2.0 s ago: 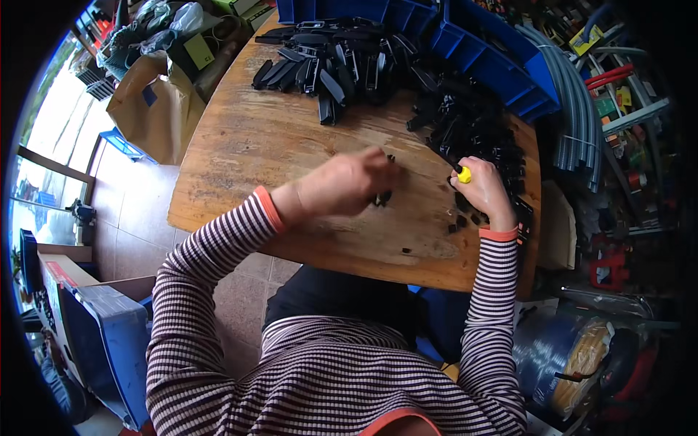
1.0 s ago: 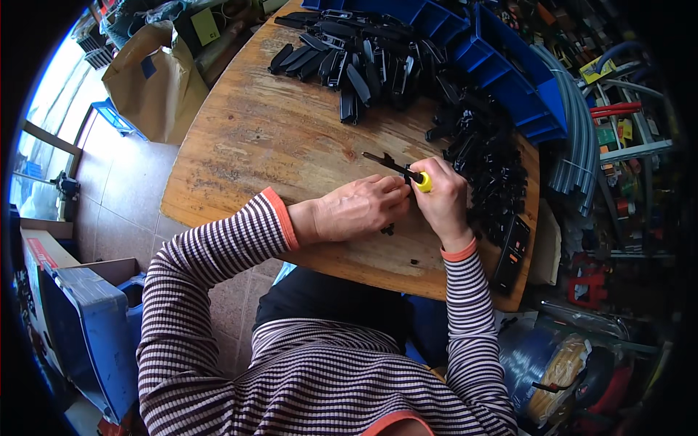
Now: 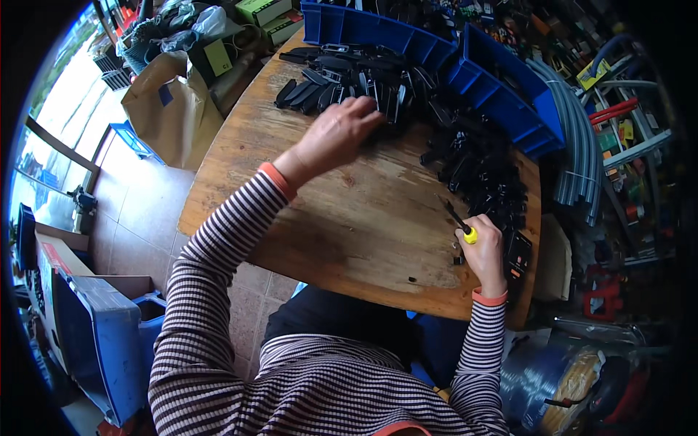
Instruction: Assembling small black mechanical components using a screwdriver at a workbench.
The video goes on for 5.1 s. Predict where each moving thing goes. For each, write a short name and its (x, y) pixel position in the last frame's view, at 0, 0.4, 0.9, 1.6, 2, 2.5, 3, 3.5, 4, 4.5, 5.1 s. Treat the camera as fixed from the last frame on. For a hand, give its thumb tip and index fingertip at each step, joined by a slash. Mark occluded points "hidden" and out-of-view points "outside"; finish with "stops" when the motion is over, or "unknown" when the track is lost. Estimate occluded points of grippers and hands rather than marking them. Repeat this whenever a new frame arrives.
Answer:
yellow-handled screwdriver: (469, 234) (474, 229) (438, 217) (448, 210) (503, 208) (477, 239) (470, 246) (451, 251) (482, 251) (493, 225) (442, 204)
black plastic component: hidden (405, 169) (414, 223) (412, 221) (414, 209) hidden hidden hidden hidden hidden hidden
black plastic component: (346, 134) (346, 134) (346, 134) (346, 134) (346, 134) (346, 130) (330, 127) (423, 172) (422, 187) (421, 203) (397, 197)
left hand: (362, 137)/(379, 124) (384, 171)/(401, 162) (393, 237)/(407, 230) (386, 247)/(407, 239) (399, 240)/(420, 236) (345, 136)/(348, 120) (328, 141)/(323, 114) (418, 163)/(426, 148) (418, 176)/(431, 168) (408, 192)/(419, 189) (379, 233)/(392, 217)
right hand: (458, 234)/(463, 223) (465, 224)/(470, 219) (426, 213)/(430, 205) (429, 204)/(434, 198) (481, 195)/(485, 191) (466, 242)/(469, 230) (459, 246)/(461, 232) (443, 254)/(447, 243) (462, 248)/(469, 242) (466, 215)/(471, 212) (424, 201)/(433, 196)

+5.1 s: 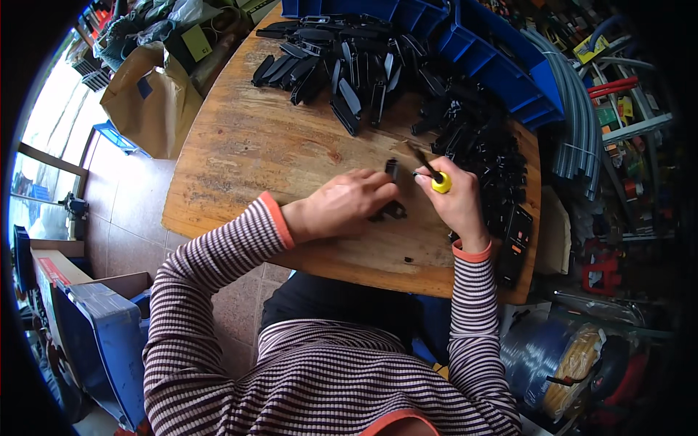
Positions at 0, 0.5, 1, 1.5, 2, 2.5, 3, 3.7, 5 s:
yellow-handled screwdriver: (440, 181) (444, 182) (447, 185) (428, 182) (420, 188) (476, 156) (504, 222) (462, 243) (451, 202)
black plastic component: (390, 174) (362, 159) (368, 165) (393, 196) (394, 195) (393, 194) (402, 202) hidden hidden
left hand: (373, 213)/(386, 196) (353, 197)/(362, 184) (376, 205)/(384, 201) (368, 235)/(382, 228) (374, 237)/(387, 228) (374, 238)/(384, 230) (391, 200)/(407, 189) (368, 80)/(384, 81) (371, 235)/(391, 224)
right hand: (421, 177)/(430, 172) (424, 178)/(430, 173) (427, 182)/(436, 176) (412, 180)/(417, 171) (407, 188)/(410, 178) (411, 156)/(418, 154) (487, 216)/(493, 206) (459, 243)/(463, 225) (444, 200)/(449, 195)

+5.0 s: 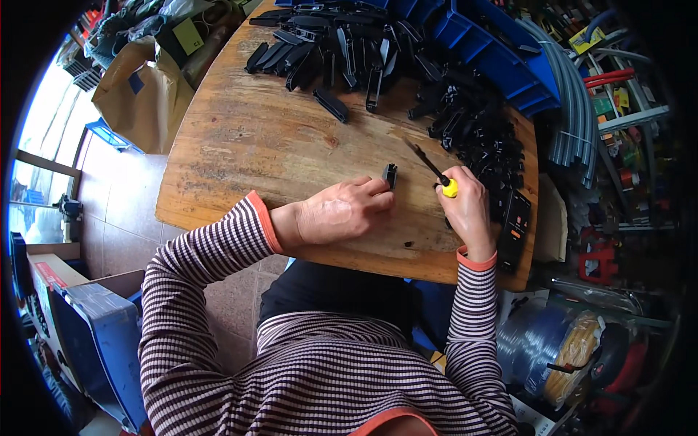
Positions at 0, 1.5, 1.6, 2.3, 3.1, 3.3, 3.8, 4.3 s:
yellow-handled screwdriver: (448, 186) (491, 184) (472, 219) (455, 178) (438, 170) (437, 178) (508, 152) (460, 179)
black plastic component: (332, 106) (332, 106) (332, 106) (404, 178) (418, 176) (414, 169) (414, 163) hidden
left hand: (368, 221)/(389, 208) (380, 205)/(391, 196) (372, 180)/(382, 171) (383, 194)/(394, 184) (402, 215)/(420, 203) (402, 215)/(419, 204) (416, 199)/(432, 191) (373, 91)/(371, 76)
right hand: (441, 185)/(446, 179) (465, 172)/(471, 164) (459, 213)/(464, 205) (429, 173)/(437, 167) (424, 164)/(430, 159) (424, 165)/(429, 160) (482, 133)/(482, 133) (452, 179)/(462, 168)

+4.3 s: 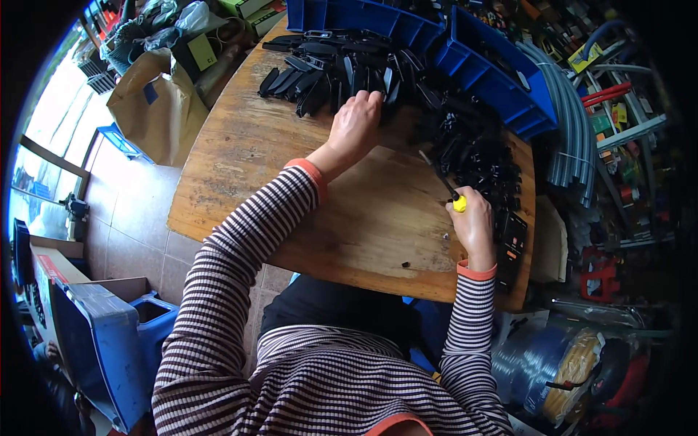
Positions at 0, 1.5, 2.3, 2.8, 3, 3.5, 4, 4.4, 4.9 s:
yellow-handled screwdriver: (458, 202) (443, 198) (498, 172) (474, 215) (475, 225) (469, 210) (492, 225) (470, 213) (467, 206)
black plastic component: hidden hidden hidden hidden hidden (354, 150) (385, 168) (401, 211) (408, 209)
left hand: (378, 117)/(376, 103) (388, 231)/(404, 224) (390, 236)/(406, 227) (400, 222)/(417, 220) (364, 178)/(375, 171) (335, 142)/(346, 131) (374, 173)/(383, 161) (375, 236)/(394, 225) (379, 219)/(399, 206)
right hand: (451, 202)/(461, 192) (428, 191)/(434, 185) (438, 156)/(444, 153) (465, 212)/(470, 203) (464, 223)/(469, 212) (454, 208)/(460, 196) (479, 220)/(485, 210) (461, 213)/(466, 199) (453, 208)/(460, 198)

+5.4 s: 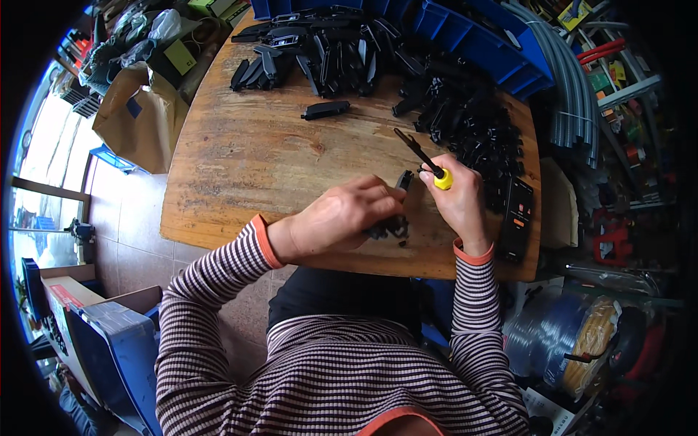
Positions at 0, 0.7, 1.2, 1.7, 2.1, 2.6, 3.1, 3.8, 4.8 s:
yellow-handled screwdriver: (442, 178) (422, 188) (430, 142) (434, 173) (418, 175) (443, 167) (433, 161) (400, 166) (468, 182)
black plastic component: (326, 110) (326, 110) (326, 110) (326, 110) (334, 114) (343, 119) (391, 165) (388, 162) hidden
black plastic component: hidden hidden hidden hidden hidden hidden (327, 102) (327, 102) (337, 113)
left hand: (379, 223)/(395, 205) (384, 237)/(405, 218) (381, 238)/(400, 221) (387, 208)/(409, 196) outside (336, 130)/(349, 112) (380, 203)/(391, 181) (376, 205)/(394, 190) (333, 111)/(338, 93)
right hand: (424, 175)/(432, 168) (415, 182)/(416, 174) (430, 137)/(431, 132) (432, 175)/(425, 165) (416, 179)/(418, 167) (428, 165)/(434, 156) (411, 154)/(420, 151) (402, 161)/(401, 154) (459, 183)/(466, 176)

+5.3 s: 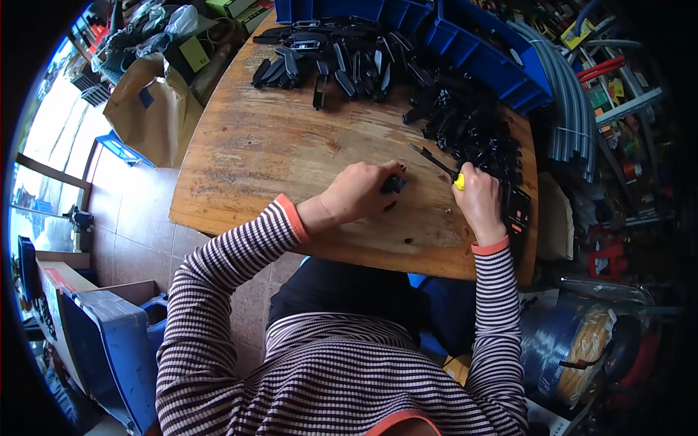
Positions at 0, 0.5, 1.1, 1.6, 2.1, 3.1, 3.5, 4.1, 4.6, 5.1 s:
yellow-handled screwdriver: (458, 180) (428, 172) (425, 170) (491, 164) (468, 179) (430, 169) (463, 133) (478, 202) (474, 197) (458, 174)
black plastic component: (394, 182) (394, 177) (393, 180) (390, 210) hidden hidden hidden hidden hidden hidden
black plastic component: (320, 93) (320, 93) (320, 93) (320, 93) (348, 116) (406, 171) (406, 171) (386, 137) hidden hidden
black plastic component: (346, 84) (346, 84) (346, 84) (346, 84) (346, 84) (346, 84) (346, 84) (346, 84) (347, 99) (397, 153)
left hand: (396, 195)/(399, 178) (379, 219)/(400, 200) (378, 225)/(397, 208) (389, 200)/(408, 194) (331, 95)/(325, 88) (392, 214)/(406, 186) (393, 215)/(408, 187) (370, 136)/(385, 130) (341, 103)/(350, 94) (385, 162)/(378, 144)
right hand: (460, 182)/(466, 176) (418, 171)/(423, 166) (409, 166)/(413, 163) (482, 148)/(484, 149) (458, 181)/(464, 174) (415, 164)/(423, 160) (433, 121)/(436, 124) (467, 203)/(472, 190) (463, 201)/(469, 192) (435, 170)/(440, 167)

